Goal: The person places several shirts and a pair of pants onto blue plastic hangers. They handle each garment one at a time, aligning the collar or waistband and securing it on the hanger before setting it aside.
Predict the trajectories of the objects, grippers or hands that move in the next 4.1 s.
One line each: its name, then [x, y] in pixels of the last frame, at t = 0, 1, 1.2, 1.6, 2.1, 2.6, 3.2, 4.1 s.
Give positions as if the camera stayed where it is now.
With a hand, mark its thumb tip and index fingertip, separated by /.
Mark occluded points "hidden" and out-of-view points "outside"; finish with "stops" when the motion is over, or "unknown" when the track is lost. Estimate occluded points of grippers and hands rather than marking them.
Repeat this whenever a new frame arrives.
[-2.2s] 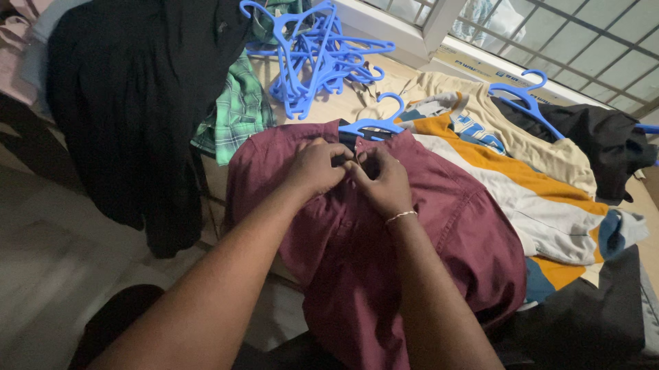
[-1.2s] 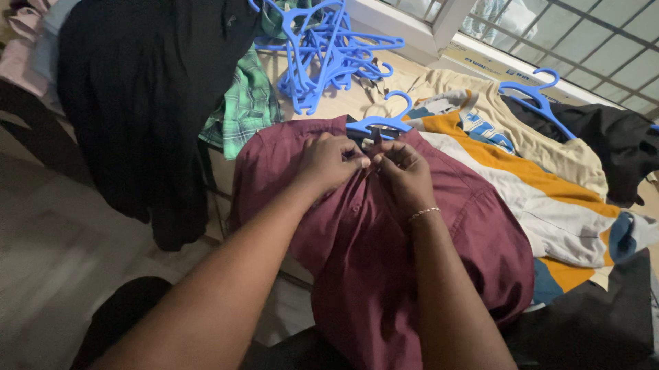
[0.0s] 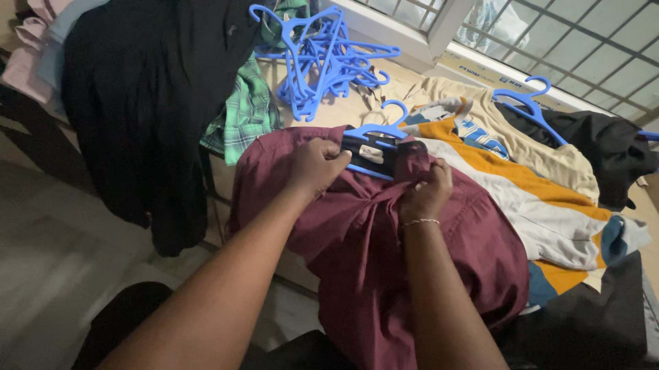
maroon button-up shirt: [373, 245] [374, 243] [372, 240] [378, 245] [377, 241] [379, 241] [366, 241] [365, 232]
left hand: [351, 156]/[336, 165] [360, 169]/[360, 161] [367, 172]/[363, 158] [375, 180]/[354, 169] [371, 174]/[374, 167] [362, 205]/[364, 194] [367, 175]/[363, 169] [367, 166]/[365, 168]
right hand: [434, 165]/[435, 162] [400, 166]/[438, 159] [403, 171]/[417, 180] [452, 177]/[464, 177] [452, 172]/[461, 175] [454, 168]/[476, 166] [369, 167]/[372, 175] [375, 170]/[372, 172]

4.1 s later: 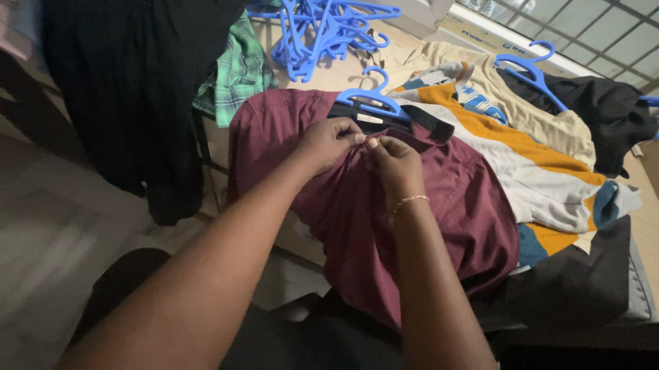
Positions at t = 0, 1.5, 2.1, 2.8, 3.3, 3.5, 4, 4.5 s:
maroon button-up shirt: [362, 206] [376, 208] [381, 217] [386, 215] [378, 213] [368, 214] stops
blue plastic hanger: [370, 96] [370, 96] [373, 81] [364, 83] [362, 86] [367, 95] [367, 75] [372, 92]
left hand: [364, 138]/[362, 140] [368, 146]/[359, 144] [419, 171]/[423, 157] [420, 155]/[419, 147] [397, 162]/[397, 146] [352, 157]/[347, 141] [347, 155]/[342, 134] [340, 160]/[329, 129]
right hand: [373, 143]/[369, 144] [475, 145]/[483, 147] [482, 138]/[486, 139] [456, 149]/[475, 129] [450, 143]/[457, 132] [476, 145]/[481, 140] [468, 135]/[482, 120] [418, 140]/[409, 135]

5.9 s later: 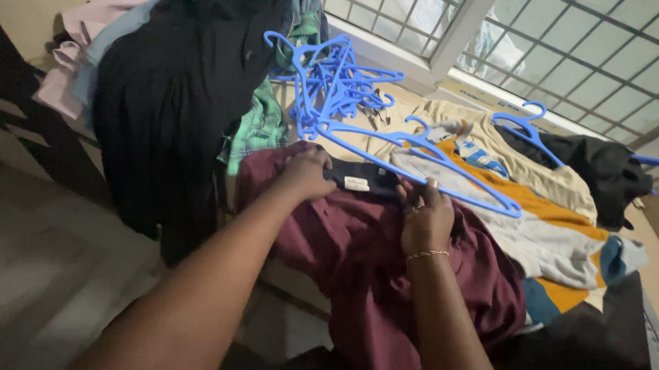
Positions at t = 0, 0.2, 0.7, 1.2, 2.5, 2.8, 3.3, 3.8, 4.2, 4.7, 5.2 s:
maroon button-up shirt: [371, 257] [365, 254] [344, 236] [344, 239] [363, 262] [362, 273] [358, 287] [299, 272] [279, 256] [261, 216] [190, 232]
blue plastic hanger: [414, 141] [412, 98] [358, 91] [350, 88] [358, 89] stops
left hand: [333, 187]/[328, 167] [333, 187]/[329, 167] [339, 187]/[334, 163] [339, 184]/[337, 159] [330, 194]/[328, 180] [327, 201]/[322, 170] [322, 216]/[300, 177] [257, 124]/[250, 131] [178, 68]/[155, 74] [213, 49]/[220, 67] [215, 116]/[198, 92]
right hand: [435, 178]/[425, 182] [422, 145]/[416, 144] [372, 111]/[364, 114] [353, 114]/[349, 127] [360, 181]/[363, 175] [359, 189]/[362, 183] [342, 202]/[342, 196] [291, 160]/[298, 135] [338, 156]/[353, 161] [328, 9]/[314, 20] [246, 49]/[233, 35]

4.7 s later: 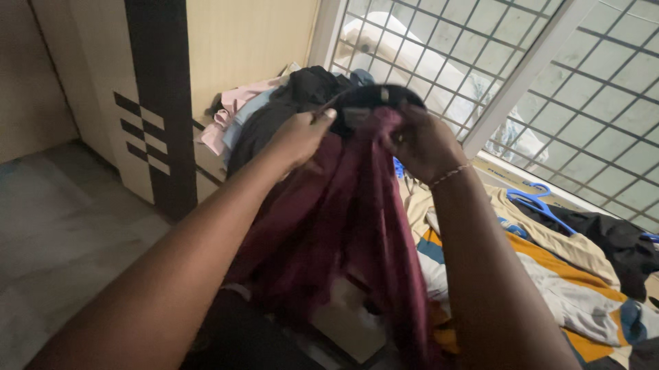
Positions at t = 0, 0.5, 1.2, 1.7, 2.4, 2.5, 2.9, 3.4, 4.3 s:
maroon button-up shirt: [340, 221] [294, 224] [292, 176] [299, 150] [300, 143] [300, 148] [295, 148] [296, 153] [289, 153]
left hand: [331, 115]/[325, 126] [324, 152]/[312, 138] [338, 67]/[335, 54] [327, 97]/[317, 52] [306, 100]/[307, 76] [303, 122]/[304, 93] [310, 129]/[307, 100] [313, 123]/[308, 95] [303, 121]/[307, 98]
right hand: [403, 98]/[394, 103] [355, 115]/[346, 108] [308, 137]/[306, 136] [331, 88]/[327, 61] [324, 77]/[330, 86] [324, 78]/[328, 79] [309, 107]/[320, 92] [312, 111]/[311, 104] [308, 116]/[312, 108]

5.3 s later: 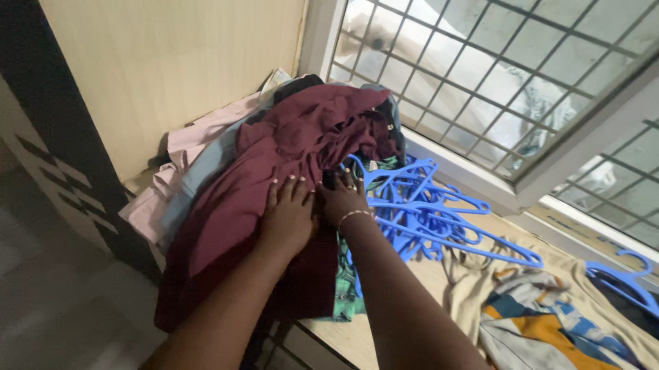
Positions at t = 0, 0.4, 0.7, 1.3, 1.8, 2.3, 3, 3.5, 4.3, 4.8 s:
maroon button-up shirt: [257, 195] [261, 198] [270, 224] stops
white, orange and teal striped shirt: [556, 334] [556, 334] [556, 334] [556, 334] outside outside outside [476, 361] [479, 364] [495, 363]
blue plastic hanger: hidden outside outside outside outside outside outside [463, 304] [459, 273] [472, 272]
left hand: [316, 216]/[311, 189] [313, 239]/[315, 214] [311, 222]/[315, 216] outside/[479, 351] outside/[484, 351] outside outside [401, 353]/[392, 333] [407, 287]/[394, 282] [421, 289]/[403, 276]
right hand: [322, 202]/[317, 183] [342, 221]/[346, 189] [394, 253]/[398, 221] [501, 337]/[511, 309] outside outside outside [512, 366]/[510, 341] [498, 349]/[507, 360] [478, 337]/[497, 347]

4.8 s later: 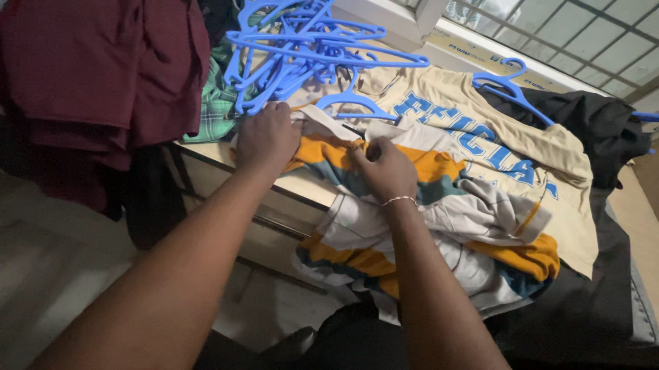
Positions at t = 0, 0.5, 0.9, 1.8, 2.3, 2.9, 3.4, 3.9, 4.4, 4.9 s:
left hand: [301, 122]/[284, 114] [298, 120]/[299, 102] [349, 133]/[353, 116] [354, 155]/[361, 142] [356, 157]/[357, 148] [356, 149]/[348, 139] [365, 169]/[363, 152] [353, 153]/[355, 145] [351, 150]/[355, 140] [361, 161]/[364, 147]
right hand: [350, 147]/[372, 158] [367, 139]/[376, 143] [370, 136]/[377, 142] [367, 143]/[375, 147] [369, 145]/[375, 148] [380, 140]/[386, 146] [397, 137]/[398, 143] [361, 147]/[371, 163] [376, 150]/[374, 154] [379, 144]/[377, 149]

